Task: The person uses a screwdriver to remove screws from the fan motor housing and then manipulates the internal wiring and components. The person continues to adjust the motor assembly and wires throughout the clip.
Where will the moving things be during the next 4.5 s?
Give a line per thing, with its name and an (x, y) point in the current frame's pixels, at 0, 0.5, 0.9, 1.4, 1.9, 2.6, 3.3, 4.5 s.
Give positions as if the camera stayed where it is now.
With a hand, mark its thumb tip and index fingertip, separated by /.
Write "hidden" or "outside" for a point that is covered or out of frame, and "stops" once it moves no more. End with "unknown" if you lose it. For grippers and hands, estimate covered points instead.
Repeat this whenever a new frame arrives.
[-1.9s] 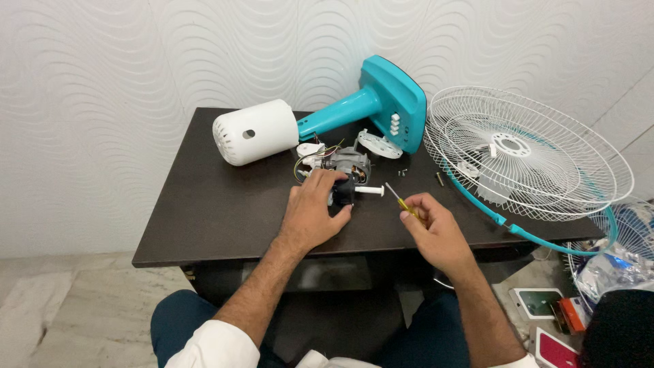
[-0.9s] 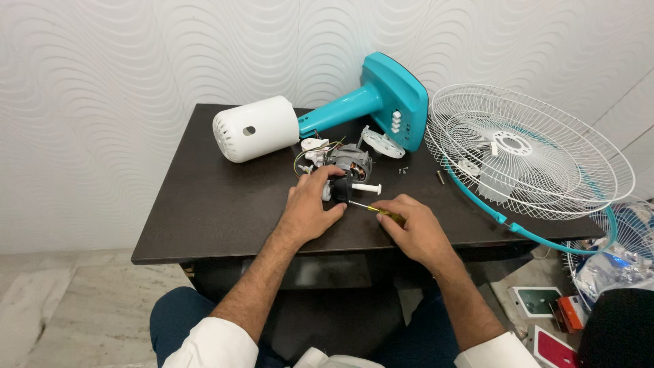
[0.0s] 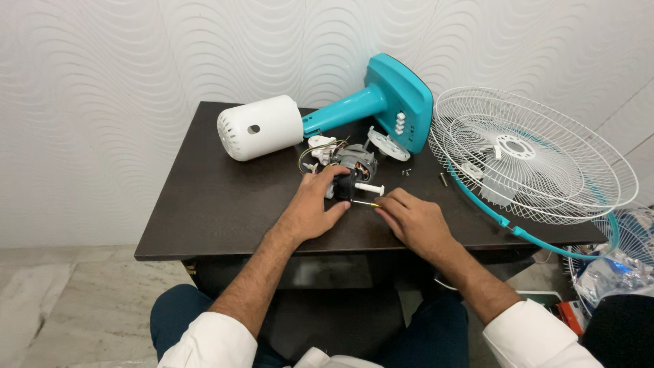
left hand: (347, 208)/(348, 171) (348, 218)/(358, 197) (350, 208)/(354, 197) (344, 209)/(356, 189) (346, 209)/(355, 192) (350, 206)/(361, 187) (352, 205)/(362, 185) (359, 201)/(369, 184)
right hand: (377, 212)/(377, 204) (374, 217)/(383, 204) (375, 209)/(379, 227) (374, 217)/(388, 212) (370, 216)/(387, 214) (372, 214)/(386, 206) (371, 214)/(387, 210) (385, 201)/(396, 200)

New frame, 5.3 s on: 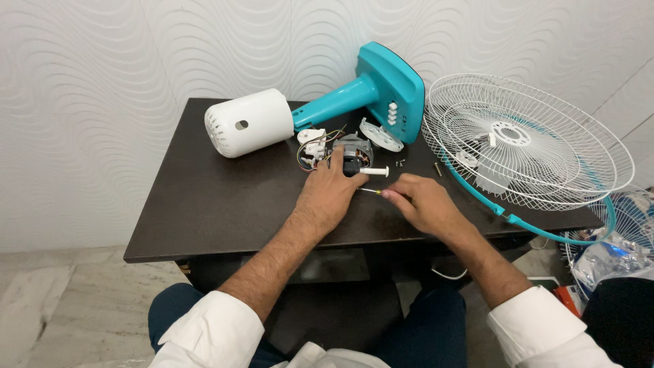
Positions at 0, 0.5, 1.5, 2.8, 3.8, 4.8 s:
yellow-handled screwdriver: (379, 192) (381, 192) (421, 189) (410, 161) (398, 163) (373, 170)
grey fan motor with black gearbox: (352, 156) (354, 158) (360, 164) (367, 167) (367, 161) (360, 161)
white plastic pivot bracket: (312, 140) (315, 140) (321, 161) (310, 154) (318, 177) (314, 183)
bundle of coloured wires: (300, 150) (303, 149) (329, 157) (282, 178) (242, 201) (242, 201)
left hand: (348, 187)/(364, 177) (348, 187)/(364, 178) (337, 162)/(334, 146) (239, 147)/(236, 134) (318, 192)/(322, 164) (314, 200)/(316, 173)
right hand: (384, 196)/(386, 192) (390, 192)/(390, 205) (414, 191)/(413, 197) (405, 166)/(395, 170) (382, 160)/(392, 149) (363, 173)/(365, 147)

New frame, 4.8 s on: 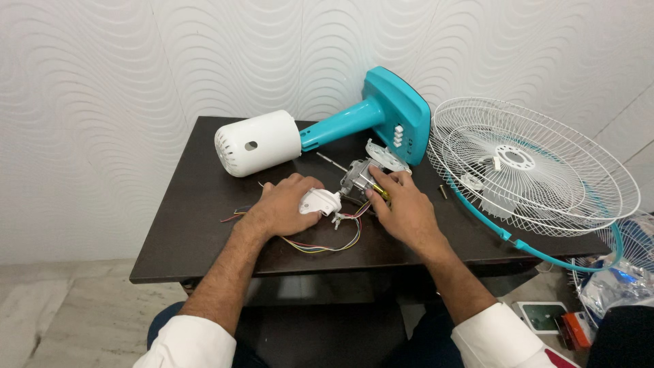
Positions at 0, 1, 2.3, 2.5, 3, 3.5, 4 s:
yellow-handled screwdriver: (379, 190) (378, 178) stops
grey fan motor with black gearbox: (366, 181) (358, 197) (362, 202) stops
white plastic pivot bracket: (319, 202) (337, 171) (335, 167) (335, 166) (338, 172) (331, 176) (330, 175)
left hand: (318, 219)/(321, 191) (334, 174)/(324, 171) (338, 179)/(342, 171) (339, 178)/(343, 170) (341, 177)/(345, 170) (337, 182)/(342, 172) (335, 181)/(339, 174)
right hand: (369, 194)/(371, 168) (374, 180)/(372, 173) (379, 172)/(378, 174) stops

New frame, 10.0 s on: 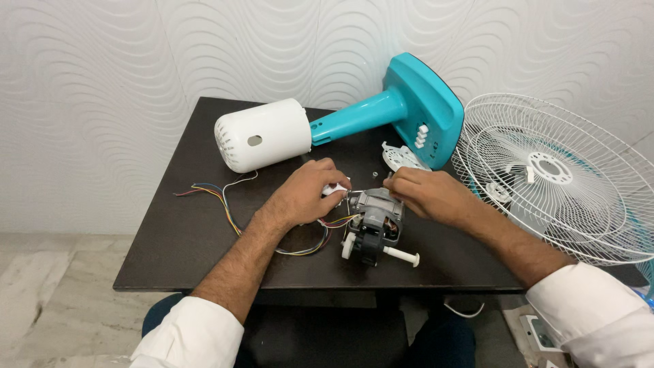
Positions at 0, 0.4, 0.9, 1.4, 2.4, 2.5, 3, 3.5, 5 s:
right hand: (396, 199)/(389, 188) (393, 195)/(396, 193) (393, 194)/(387, 185) (396, 200)/(398, 192) (398, 196)/(394, 188) (396, 198)/(391, 186) (393, 195)/(396, 197) (388, 189)/(382, 184) (392, 183)/(385, 182)

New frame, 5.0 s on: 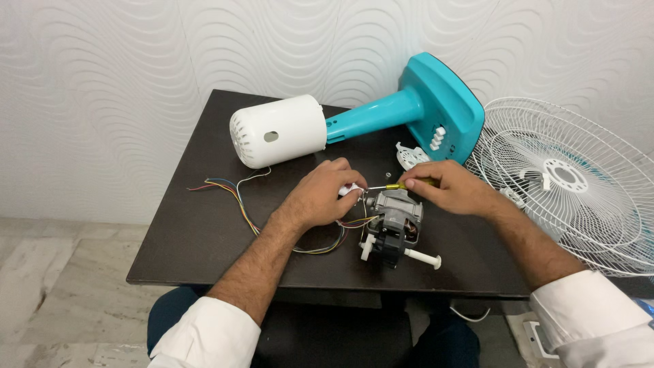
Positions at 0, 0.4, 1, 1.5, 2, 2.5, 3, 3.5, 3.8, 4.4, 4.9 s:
yellow-handled screwdriver: (395, 186) (398, 186) (403, 186) (403, 187) (402, 192) (403, 189) stops
right hand: (408, 186)/(400, 185) (411, 184)/(403, 184) (409, 188)/(402, 188) (407, 193)/(411, 197) (411, 200)/(402, 190) (408, 190)/(401, 190) (409, 196)/(409, 202) (409, 197)/(400, 193) (410, 196)/(401, 195) (410, 198)/(398, 191) (412, 200)/(403, 189)

